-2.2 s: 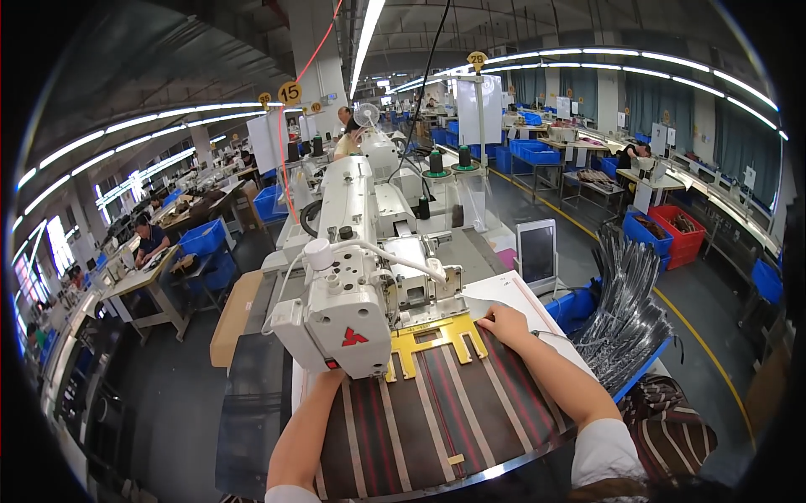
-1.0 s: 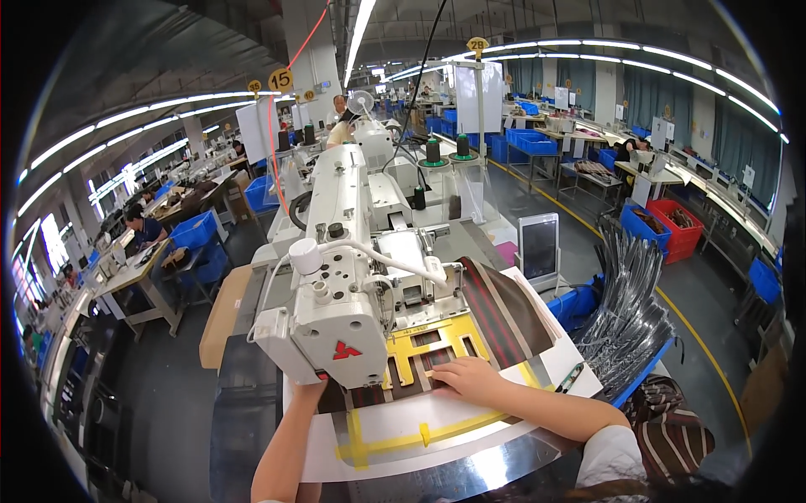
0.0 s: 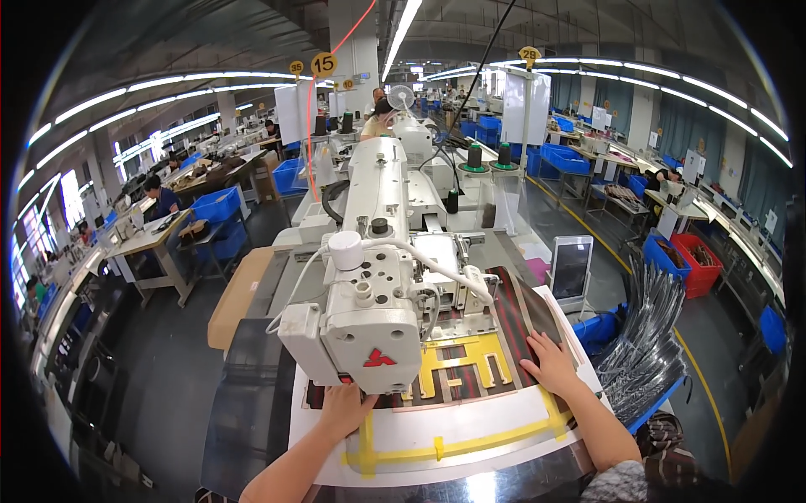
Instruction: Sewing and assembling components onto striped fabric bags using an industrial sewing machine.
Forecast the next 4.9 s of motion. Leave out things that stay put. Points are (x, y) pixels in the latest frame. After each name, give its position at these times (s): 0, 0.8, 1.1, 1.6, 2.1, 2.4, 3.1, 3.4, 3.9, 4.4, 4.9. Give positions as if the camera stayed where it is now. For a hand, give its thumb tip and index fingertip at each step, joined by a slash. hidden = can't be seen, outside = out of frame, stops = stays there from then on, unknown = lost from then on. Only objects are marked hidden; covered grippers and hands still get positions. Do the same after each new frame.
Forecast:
left hand: (379, 396)/(370, 380) (387, 407)/(372, 383) (384, 410)/(371, 385) (389, 410)/(377, 387) (384, 409)/(371, 388) (385, 408)/(371, 388) (382, 405)/(370, 388) (383, 409)/(370, 391) (388, 404)/(375, 383) stops

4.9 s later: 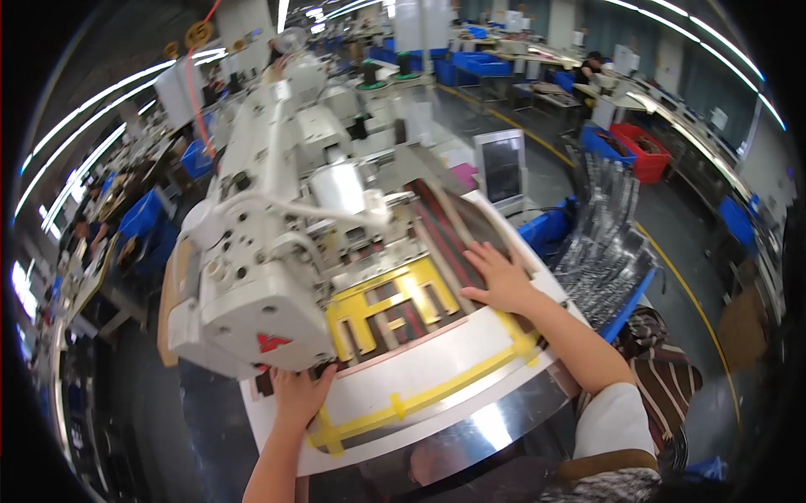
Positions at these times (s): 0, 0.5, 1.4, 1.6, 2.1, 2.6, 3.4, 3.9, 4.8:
brown striped fabric bag panel: (382, 296) (372, 294) (349, 313) stops
black plastic-wrapped handle strap: hidden hidden (470, 403) (399, 458) (414, 455) (423, 457) (407, 462) (411, 468) (416, 470)
left hand: (331, 369)/(309, 351) (323, 371)/(298, 349) (412, 390)/(430, 362) (364, 379)/(387, 370) (411, 403)/(427, 403) (416, 408)/(436, 406) (367, 398)/(366, 379) (366, 398)/(368, 376) (362, 393)/(362, 370)
right hand: (462, 293)/(470, 252) (577, 309)/(577, 307) (465, 406)/(471, 417) (425, 426)/(424, 424) (369, 255)/(359, 288) (371, 259)/(362, 292) (351, 338)/(355, 328) (352, 351)/(340, 330) (364, 362)/(351, 349)

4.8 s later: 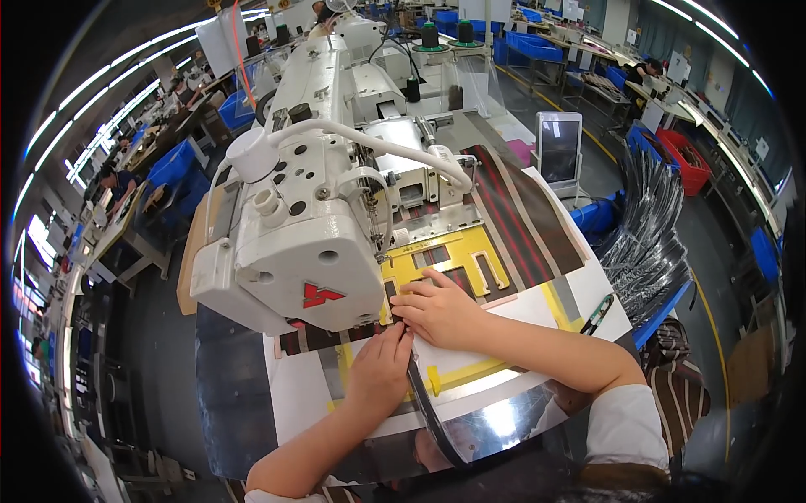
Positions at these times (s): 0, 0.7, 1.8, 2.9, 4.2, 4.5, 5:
black plastic-wrapped handle strap: (443, 445) (432, 452) (427, 451) (424, 454) (421, 459) (394, 435) (371, 478)
left hand: (402, 356)/(408, 332) (366, 351)/(368, 331) (391, 357)/(387, 352) (392, 375)/(388, 369) (382, 365)/(374, 349) (426, 483)/(439, 466) (391, 440)/(378, 439)
right hand: (409, 324)/(398, 308) (396, 305)/(389, 296) (394, 309)/(390, 301) (401, 323)/(400, 317) (405, 321)/(399, 312) (454, 396)/(440, 402) (518, 420)/(516, 408)

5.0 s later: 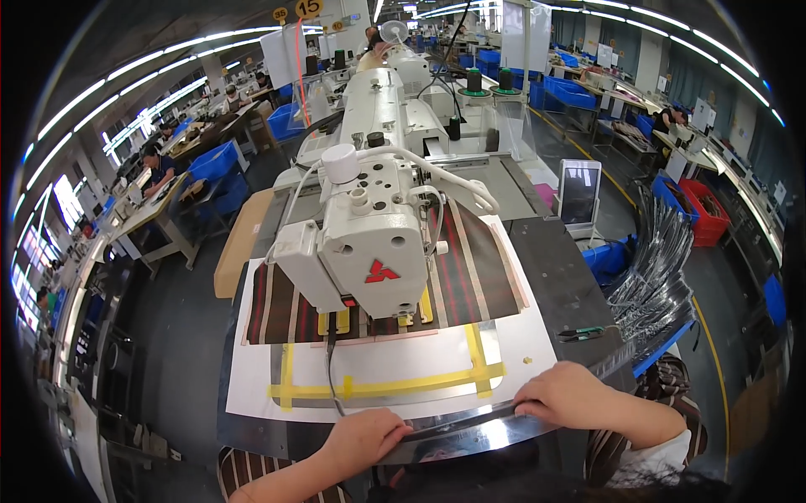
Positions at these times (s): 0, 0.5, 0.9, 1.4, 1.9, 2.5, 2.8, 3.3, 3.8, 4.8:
black plastic-wrapped handle strap: (378, 459) (385, 486) (388, 484) (383, 490) (377, 493) (383, 480) (386, 481) (391, 468) (388, 460) (392, 473)
left hand: (402, 426)/(391, 425) (421, 355)/(426, 337) (420, 354)/(424, 336) (457, 325)/(472, 337) (459, 334)/(475, 349) (426, 376)/(441, 390) (414, 370)/(429, 348) (406, 361)/(413, 343) (393, 358)/(403, 342) (406, 357)/(411, 338)
right hand: (519, 420)/(518, 411) (434, 447)/(434, 441) (415, 451)/(416, 444) (452, 402)/(456, 393) (425, 401)/(418, 419) (428, 287)/(433, 305) (411, 302)/(416, 316) (402, 312)/(402, 308) (409, 346)/(404, 336) (416, 314)/(411, 305)

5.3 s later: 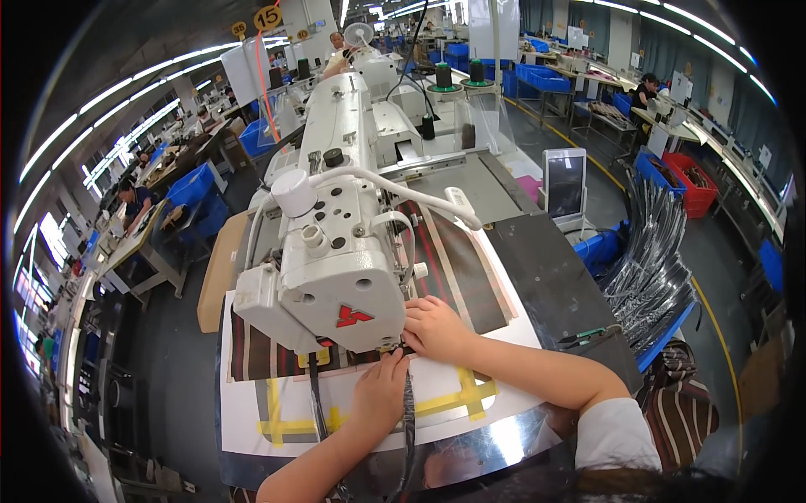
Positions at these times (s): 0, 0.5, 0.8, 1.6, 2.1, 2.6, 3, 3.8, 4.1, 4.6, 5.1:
brown striped fabric bag panel: (359, 302) (359, 302) (359, 302) (359, 302) (359, 302) (359, 302) (359, 302) (359, 302) (359, 302) (437, 278) (290, 368)
black plastic-wrapped handle strap: (403, 488) (409, 485) (415, 485) (398, 501) outside (425, 493) (479, 488) (496, 484) stops
green and black thread snips: (583, 337) (583, 337) (583, 337) (583, 337) (583, 337) (604, 302) (473, 342) (497, 327) (491, 322) (417, 356) (494, 356)
left hand: (400, 380)/(404, 359) (399, 388)/(405, 368) (401, 402)/(408, 383) (392, 377)/(399, 360) (391, 380)/(396, 359) (426, 378)/(436, 359) (431, 337)/(430, 331) (443, 361)/(441, 358) (370, 376)/(359, 364) (338, 311)/(324, 299) (199, 428)/(199, 420)
right hand: (405, 332)/(399, 323) (406, 339)/(402, 330) (409, 352)/(407, 340) (403, 325)/(402, 318) (496, 359)/(484, 341) (602, 305)/(600, 292) (471, 346)/(476, 331) (496, 331)/(504, 320) (502, 328)/(502, 316) (432, 353)/(430, 338) (491, 358)/(494, 349)

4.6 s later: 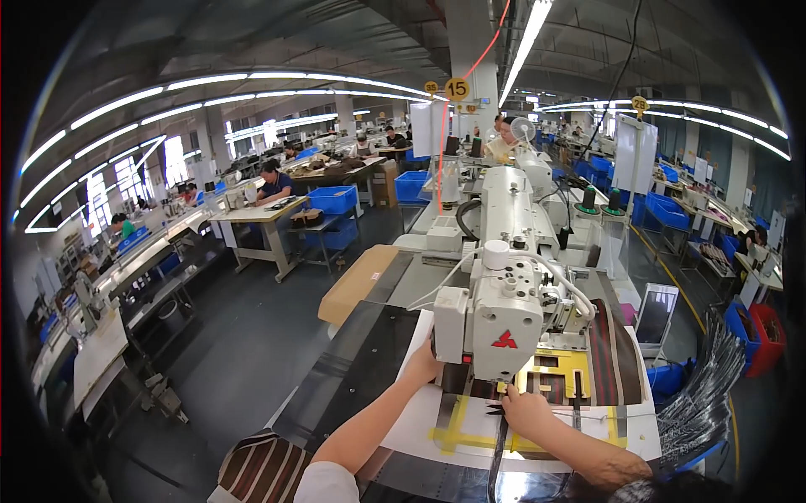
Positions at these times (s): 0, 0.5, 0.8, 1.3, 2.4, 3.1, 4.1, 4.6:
brown striped fabric bag panel: (535, 358) (391, 377) (323, 371) (294, 386) (402, 276) (617, 406) hidden hidden
green and black thread snips: (499, 409) (559, 422) (480, 406) (493, 428) hidden hidden hidden hidden
left hand: (449, 354)/(440, 342) (273, 381)/(275, 377) (207, 389)/(212, 381) (169, 389)/(177, 385) (395, 31)/(411, 49) (638, 206)/(627, 214) (584, 439)/(602, 438) (505, 439)/(514, 434)
right hand: (508, 413)/(511, 402) (553, 428)/(558, 422) (475, 415)/(492, 407) (491, 436)/(505, 429) (472, 366)/(459, 346) (615, 451)/(609, 435) unknown

